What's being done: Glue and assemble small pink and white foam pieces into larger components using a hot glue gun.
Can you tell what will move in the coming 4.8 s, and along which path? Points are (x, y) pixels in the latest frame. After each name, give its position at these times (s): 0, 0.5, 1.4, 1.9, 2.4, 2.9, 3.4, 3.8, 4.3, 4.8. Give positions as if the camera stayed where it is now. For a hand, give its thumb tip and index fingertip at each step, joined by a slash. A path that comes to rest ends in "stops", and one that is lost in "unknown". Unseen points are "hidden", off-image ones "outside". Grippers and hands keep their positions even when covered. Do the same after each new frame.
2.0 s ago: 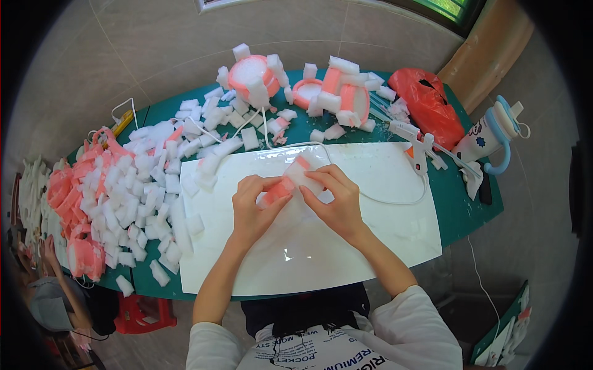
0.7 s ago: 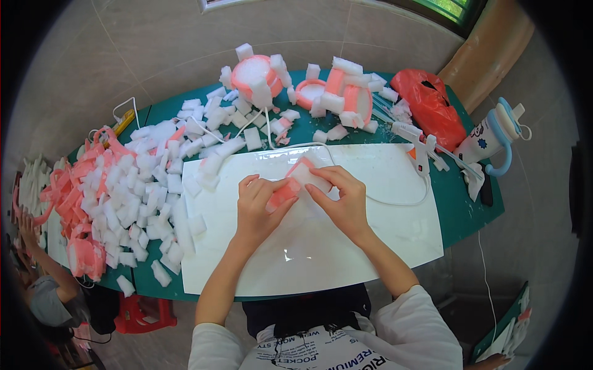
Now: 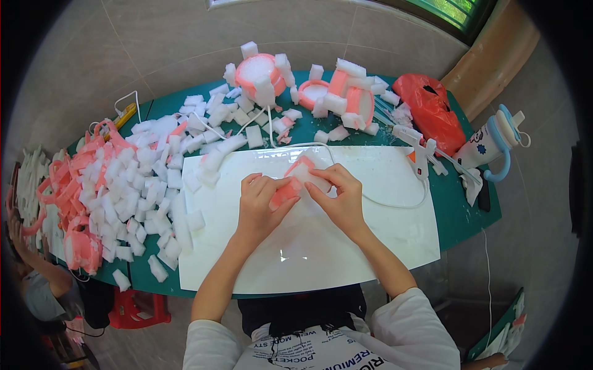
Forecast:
left hand: (295, 199)/(288, 181) (294, 200)/(289, 183) (292, 200)/(284, 190) (291, 199)/(280, 193) (280, 192)/(276, 191) (273, 184)/(265, 182) (249, 172)/(238, 157) (276, 185)/(269, 174) (292, 203)/(283, 188) (289, 201)/(283, 188)

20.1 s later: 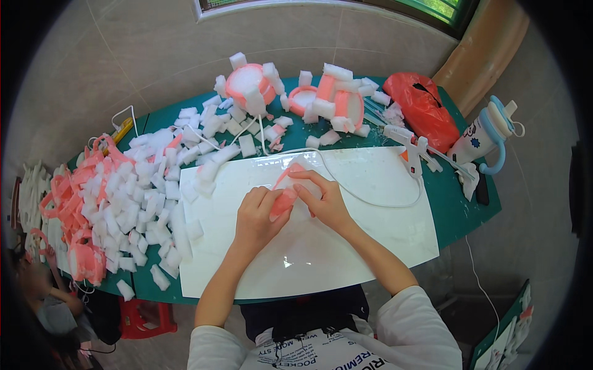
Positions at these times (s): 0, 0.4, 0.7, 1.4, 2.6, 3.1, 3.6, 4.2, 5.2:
pink foam ring with white foam blocks: (289, 191) (288, 191) (289, 190) (288, 190) (289, 191) (289, 192) (289, 190) (287, 188) (267, 174)
right hand: (297, 189)/(292, 177) (296, 188)/(291, 177) (296, 187)/(290, 177) (297, 184)/(291, 174) (299, 184)/(292, 178) (299, 184)/(292, 177) (301, 184)/(294, 172) (302, 179)/(294, 165) (288, 199)/(293, 167)

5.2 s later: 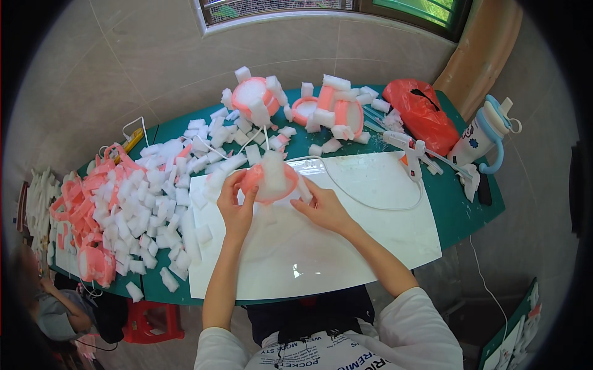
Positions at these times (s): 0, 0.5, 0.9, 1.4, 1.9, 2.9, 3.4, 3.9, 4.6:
pink foam ring with white foam blocks: (272, 181) (279, 186) (284, 184) (287, 185) stops
white hot glue gun: (410, 152) (410, 152) (410, 152) (410, 152) (410, 152) (410, 152) (410, 152) (412, 148) (388, 157)
left hand: (256, 185)/(245, 171) (269, 192)/(265, 174) (271, 199)/(275, 174) (271, 197)/(270, 177) (270, 197)/(275, 177) (272, 201)/(278, 179) (276, 207)/(278, 180) (282, 205)/(285, 176) (284, 204)/(286, 182)
right hand: (292, 204)/(296, 174) (292, 210)/(301, 203) (298, 208)/(309, 199) (289, 212)/(302, 206) (291, 212)/(297, 203) (310, 192)/(302, 175) (356, 175)/(359, 167) (409, 159)/(416, 150) (384, 188)/(381, 174)

